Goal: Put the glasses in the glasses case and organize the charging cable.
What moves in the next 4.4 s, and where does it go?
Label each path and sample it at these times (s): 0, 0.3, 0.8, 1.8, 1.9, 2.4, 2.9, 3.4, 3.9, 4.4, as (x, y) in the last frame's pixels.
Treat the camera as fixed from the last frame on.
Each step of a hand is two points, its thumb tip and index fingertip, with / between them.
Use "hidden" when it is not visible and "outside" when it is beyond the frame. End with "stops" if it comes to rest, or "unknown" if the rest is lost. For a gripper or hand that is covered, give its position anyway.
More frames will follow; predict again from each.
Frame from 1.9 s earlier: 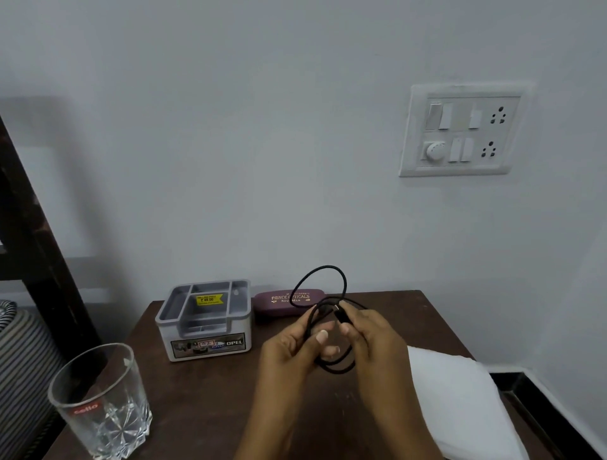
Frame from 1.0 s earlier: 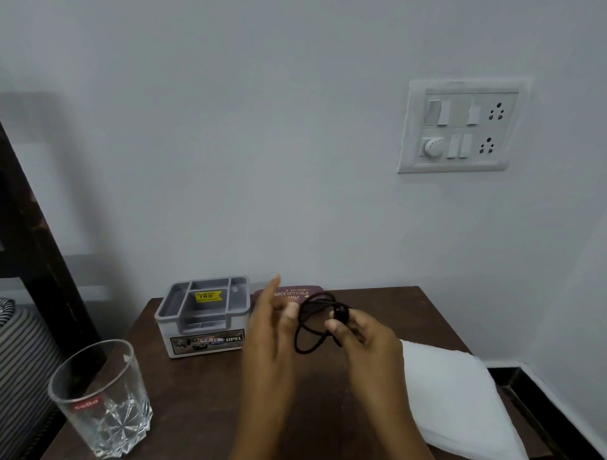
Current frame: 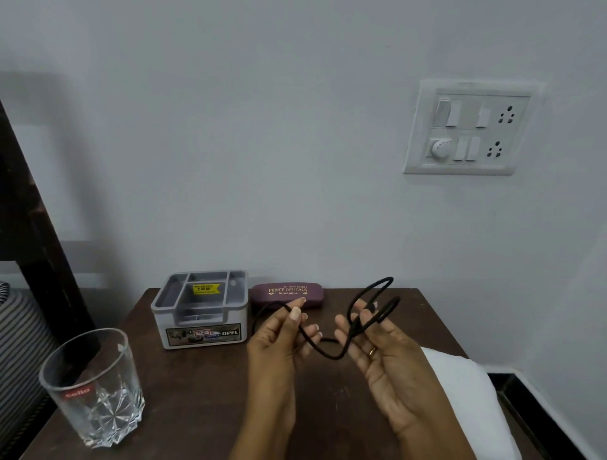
black charging cable: (346, 324) (358, 335) (329, 333) (331, 347) (329, 341) (292, 315) (272, 314) (300, 333) (303, 345) (335, 315)
left hand: (297, 308)/(307, 297) (291, 305)/(303, 295) (298, 307)/(330, 326) (313, 313)/(317, 334) (302, 308)/(304, 327) (249, 282)/(266, 294) (243, 290)/(265, 299) (280, 286)/(294, 289) (280, 284)/(305, 288) (309, 302)/(326, 290)
right hand: (359, 313)/(348, 303) (361, 316)/(353, 308) (343, 321)/(332, 287) (317, 336)/(323, 324) (350, 320)/(332, 324) (346, 294)/(335, 298) (303, 330)/(288, 321) (328, 309)/(306, 304) (313, 321)/(305, 302) (354, 304)/(340, 294)

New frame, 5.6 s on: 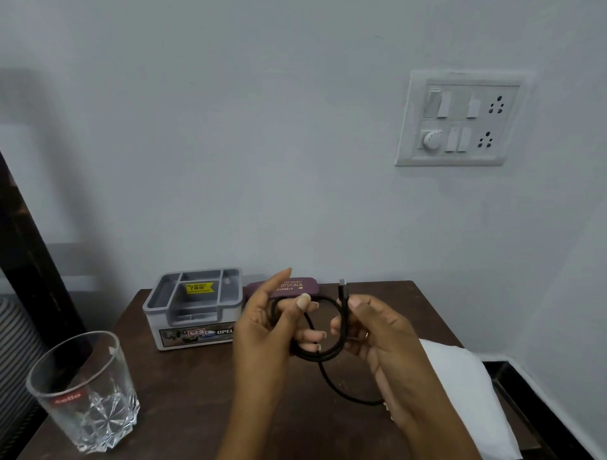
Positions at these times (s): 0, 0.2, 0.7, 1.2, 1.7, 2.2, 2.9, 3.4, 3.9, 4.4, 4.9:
black charging cable: (313, 334) (299, 329) (293, 331) (319, 345) (319, 344) (316, 348) (377, 291) (364, 329) (334, 323) (310, 251) (311, 261)
left hand: (302, 297)/(289, 264) (277, 287)/(263, 264) (282, 289)/(270, 269) (307, 302)/(333, 290) (294, 296)/(296, 258) (309, 310)/(299, 262) (353, 336)/(352, 334) (312, 302)/(322, 279) (297, 300)/(325, 246) (245, 229)/(305, 176) (251, 239)/(315, 184)
right hand: (348, 301)/(333, 308) (327, 329)/(312, 326) (322, 322)/(298, 322) (316, 328)/(297, 327) (303, 339)/(290, 350) (311, 330)/(297, 331) (405, 245)/(386, 247) (363, 296)/(355, 304) (335, 292)/(303, 295) (314, 226)/(287, 212) (310, 231)/(285, 220)

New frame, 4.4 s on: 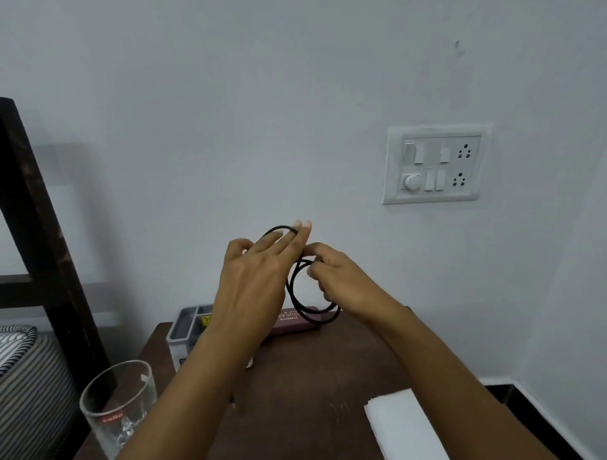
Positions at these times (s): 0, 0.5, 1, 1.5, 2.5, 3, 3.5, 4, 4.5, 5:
black charging cable: (308, 286) (309, 295) (295, 295) (285, 303) (349, 378) (351, 340) (345, 354) (332, 361) (322, 372) (318, 378)
left hand: (256, 271)/(302, 226) (260, 278)/(309, 233) (286, 261)/(301, 266) (313, 288)/(313, 296) (295, 311)/(314, 314) (328, 352)/(351, 369) (353, 443)/(351, 404) (372, 441)/(358, 417) (332, 394)/(306, 353) (312, 386)/(318, 375)
right hand: (311, 265)/(289, 255) (307, 270)/(287, 263) (301, 272)/(276, 249) (291, 272)/(281, 270) (306, 361)/(323, 327) (330, 301)/(334, 321) (364, 323)/(359, 320) (348, 328)/(346, 318) (324, 348)/(319, 340) (323, 354)/(318, 342)

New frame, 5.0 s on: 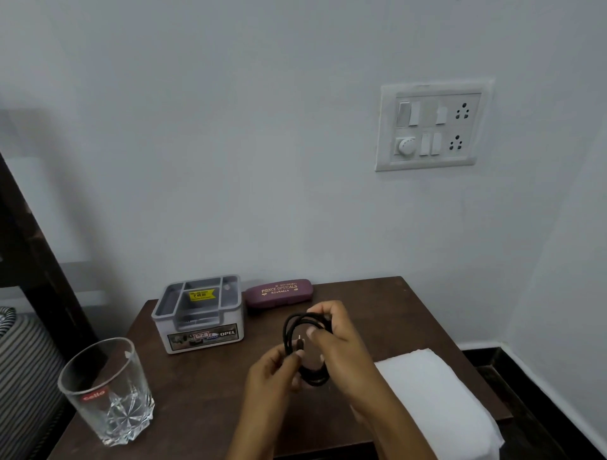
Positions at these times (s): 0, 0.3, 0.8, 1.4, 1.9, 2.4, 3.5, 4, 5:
black charging cable: (308, 348) (309, 356) (305, 368) (308, 372) (300, 380) (307, 378) (297, 363) (295, 364) (300, 369)
left hand: (302, 357)/(308, 345) (303, 366)/(305, 342) (304, 372)/(304, 361) (286, 366)/(297, 348) (271, 358)/(260, 335) (301, 365)/(303, 348) (287, 356)/(289, 335) (288, 354)/(282, 331) (296, 364)/(296, 347)
right hand: (312, 325)/(306, 313) (312, 336)/(305, 326) (309, 347)/(301, 337) (312, 358)/(304, 349) (302, 363)/(293, 365) (309, 364)/(307, 353) (320, 351)/(311, 345) (318, 344)/(294, 350) (319, 340)/(313, 339)

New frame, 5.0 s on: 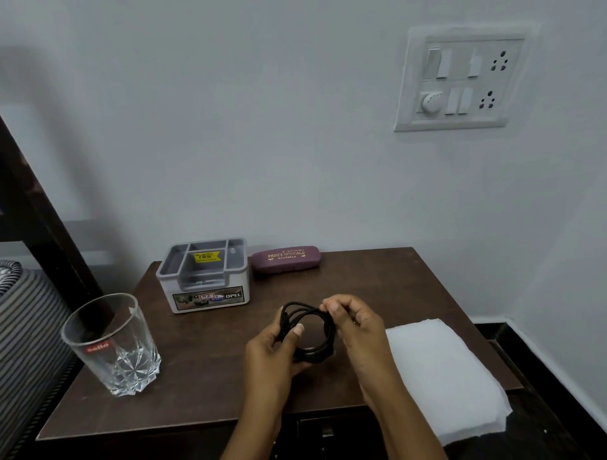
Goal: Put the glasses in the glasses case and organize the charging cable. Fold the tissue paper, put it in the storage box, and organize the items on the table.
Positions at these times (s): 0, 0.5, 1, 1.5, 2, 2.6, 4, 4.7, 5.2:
black charging cable: (307, 332) (319, 333) (303, 329) (360, 280) (364, 284) (364, 282) (369, 277) (405, 317) (405, 326)
stack of white tissue paper: (444, 377) (444, 377) (444, 377) (444, 377) (444, 377) (411, 372) (284, 350) stops
maroon glasses case: (285, 259) (285, 259) (285, 259) (285, 259) (285, 259) (285, 259) (285, 259) (289, 257) (380, 267)
left hand: (303, 327)/(303, 310) (314, 339)/(319, 330) (293, 331)/(299, 314) (342, 287)/(337, 281) (348, 280)/(345, 276) (391, 381)/(386, 384) (357, 285)/(351, 268) (289, 265)/(280, 242) (381, 280)/(371, 249)
right hand: (327, 304)/(321, 303) (338, 301)/(362, 288) (320, 329)/(324, 309) (374, 281)/(375, 272) (377, 282)/(381, 276) (424, 360)/(415, 349) (387, 294)/(384, 276) (396, 359)/(387, 319) (394, 372)/(388, 335)

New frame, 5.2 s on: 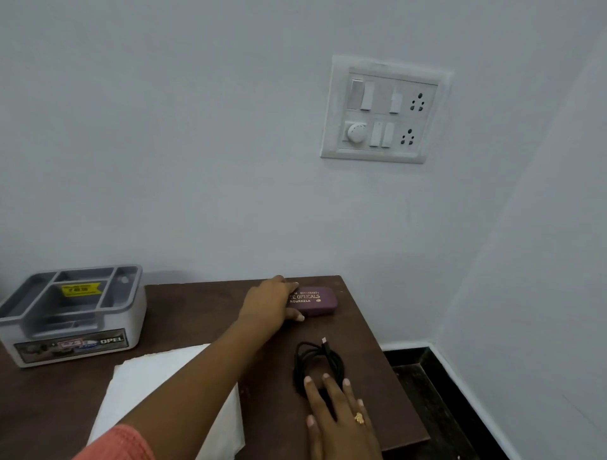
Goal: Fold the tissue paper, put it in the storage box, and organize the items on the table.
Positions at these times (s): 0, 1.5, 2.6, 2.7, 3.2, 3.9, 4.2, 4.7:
stack of white tissue paper: (171, 408) (170, 430) (165, 428) (166, 428) (165, 431) (154, 439) (158, 420) outside
left hand: (301, 314)/(294, 278) outside/(152, 441) outside/(150, 427) outside/(149, 428) outside/(149, 426) (127, 411)/(128, 399) (127, 394)/(136, 388) outside
right hand: (299, 431)/(298, 383) (193, 371)/(204, 358) (185, 384)/(197, 364) (179, 389)/(193, 366) (194, 382)/(179, 386) (172, 415)/(184, 354) (176, 399)/(180, 382) (211, 418)/(170, 446)

